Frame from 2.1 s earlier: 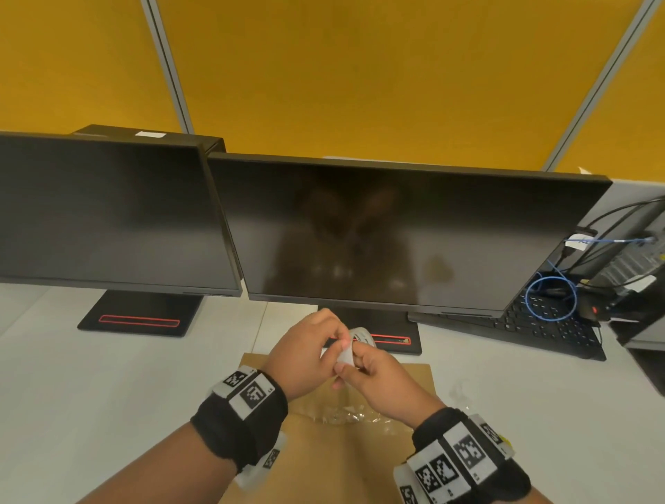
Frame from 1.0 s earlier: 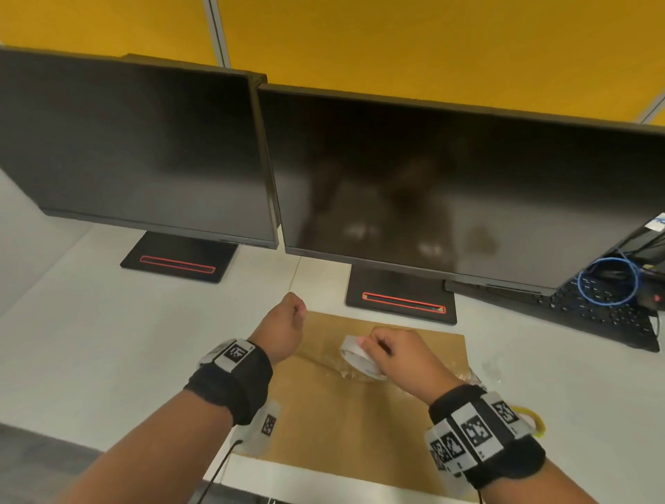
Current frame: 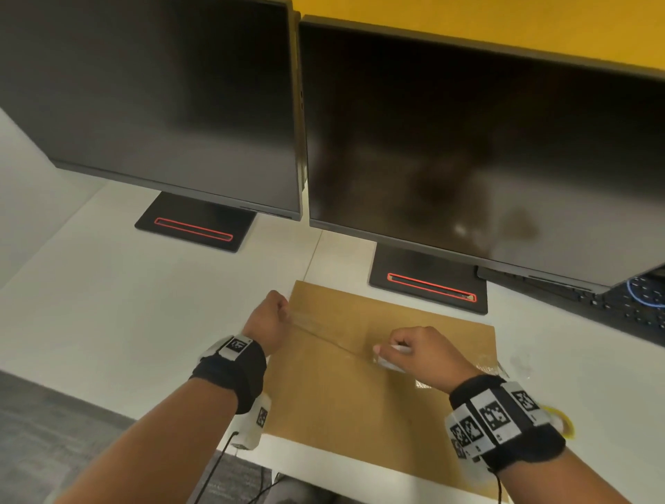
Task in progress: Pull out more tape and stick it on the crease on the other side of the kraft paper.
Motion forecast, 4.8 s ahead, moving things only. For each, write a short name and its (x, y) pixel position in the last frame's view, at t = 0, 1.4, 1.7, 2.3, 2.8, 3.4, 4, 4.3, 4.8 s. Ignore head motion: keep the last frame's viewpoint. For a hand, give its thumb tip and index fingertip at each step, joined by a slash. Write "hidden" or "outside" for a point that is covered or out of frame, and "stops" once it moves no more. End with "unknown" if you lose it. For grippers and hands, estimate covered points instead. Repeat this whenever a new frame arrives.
roll of clear tape: (393, 361) (391, 367) (391, 368) (396, 366) (406, 373) stops
left hand: (278, 315)/(285, 312) (280, 313)/(282, 314) (280, 334)/(293, 326) (327, 333)/(301, 308) (329, 333)/(322, 328) (366, 355)/(322, 313) (370, 355)/(321, 309) (348, 342)/(313, 316) (367, 353)/(313, 318)
right hand: (375, 344)/(401, 364) (366, 341)/(380, 347) (364, 341)/(378, 346) (383, 340)/(409, 360) (385, 354)/(402, 365) (386, 353)/(406, 368) (384, 356)/(394, 363) (380, 354)/(391, 364) (389, 348)/(401, 372)

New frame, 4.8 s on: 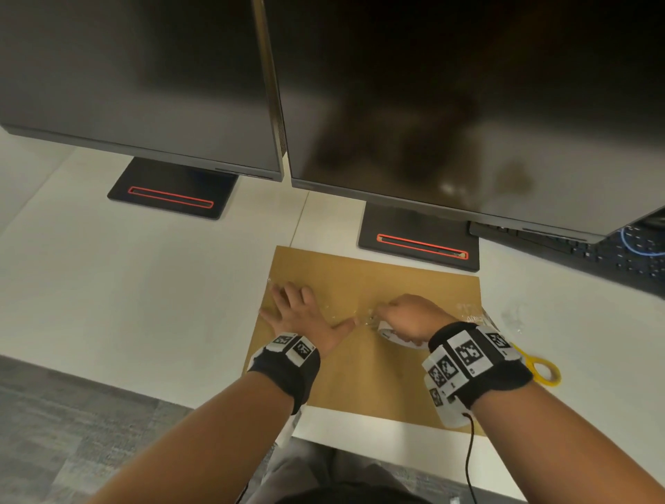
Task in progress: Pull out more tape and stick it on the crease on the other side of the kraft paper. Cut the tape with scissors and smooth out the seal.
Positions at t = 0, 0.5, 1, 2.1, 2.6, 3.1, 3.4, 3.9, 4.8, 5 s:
roll of clear tape: (397, 333) (392, 329) (405, 330) (411, 306) (397, 298) (394, 298) stops
yellow-handled scissors: (532, 364) (532, 364) (532, 364) (530, 360) (555, 366) (545, 346) (483, 371) (458, 356) stops
left hand: (357, 315)/(301, 283) (359, 316)/(348, 308) (383, 320)/(346, 293) (399, 294)/(391, 299) (386, 283)/(375, 294) (382, 283)/(374, 288) (384, 281)/(374, 292) (379, 284)/(377, 298) (383, 277)/(374, 295) (383, 277)/(372, 293)
right hand: (378, 309)/(391, 331) (383, 314)/(405, 332) (392, 311)/(409, 322) (524, 369)/(524, 343) (543, 378)/(542, 354) (530, 365)/(529, 334) (480, 387)/(461, 353) (453, 374)/(436, 340) (460, 355)/(431, 330) (460, 356)/(430, 329)

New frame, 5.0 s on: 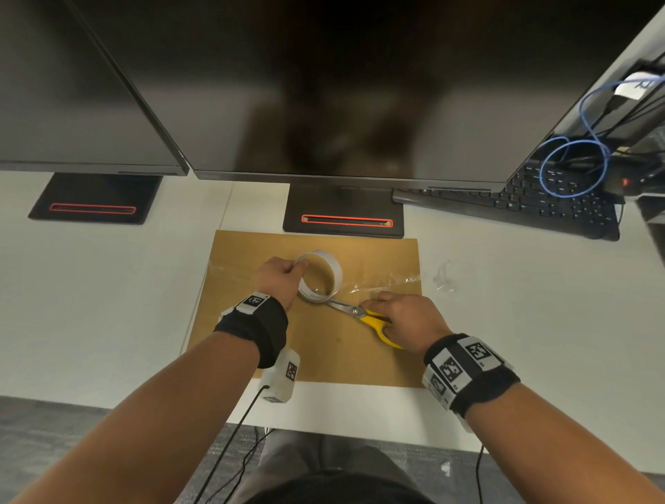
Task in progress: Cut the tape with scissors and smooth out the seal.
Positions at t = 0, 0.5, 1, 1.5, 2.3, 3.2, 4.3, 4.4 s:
roll of clear tape: (318, 275) (321, 274) (319, 271) (320, 275) (318, 272) (312, 256) (369, 333) (365, 334)
yellow-handled scissors: (366, 316) (362, 318) (362, 315) (360, 316) (362, 320) (361, 315) (452, 316) (455, 316)
left hand: (304, 256)/(300, 274) (304, 258)/(300, 276) (303, 258)/(298, 280) (305, 259)/(296, 285) (301, 263)/(295, 283) (295, 255)/(291, 275) (374, 310)/(375, 305) (369, 311)/(371, 306)
right hand: (385, 321)/(357, 300) (376, 334)/(356, 306) (379, 330)/(358, 302) (375, 322)/(352, 301) (373, 334)/(357, 307) (374, 324)/(359, 303) (456, 329)/(455, 315) (459, 330)/(457, 317)

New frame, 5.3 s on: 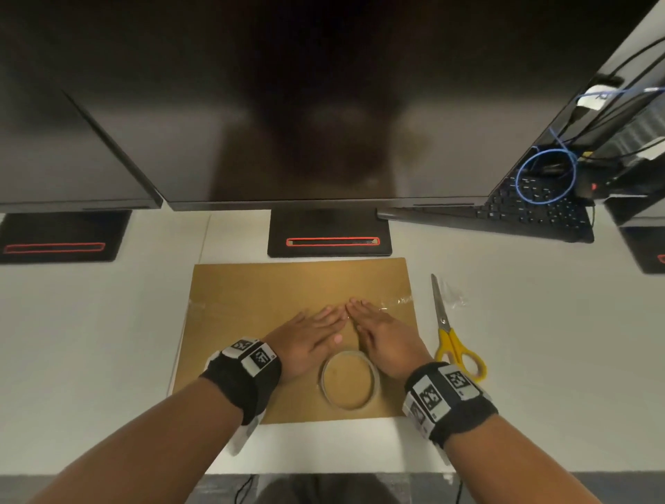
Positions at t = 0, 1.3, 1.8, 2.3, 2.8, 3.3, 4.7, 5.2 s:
roll of clear tape: (349, 380) (349, 380) (349, 380) (349, 380) (349, 380) (334, 375) (133, 324) (125, 326)
left hand: (342, 338)/(348, 315) (297, 360)/(304, 321) (245, 353)/(225, 307) (246, 355)/(223, 303) (247, 354)/(225, 303) (299, 349)/(292, 342) (126, 315)/(114, 305) (276, 333)/(286, 295)
right hand: (359, 325)/(346, 299) (318, 343)/(303, 333) (321, 339)/(309, 324) (316, 336)/(305, 320) (330, 351)/(310, 338) (346, 348)/(335, 352) (259, 344)/(254, 316) (320, 332)/(310, 303)

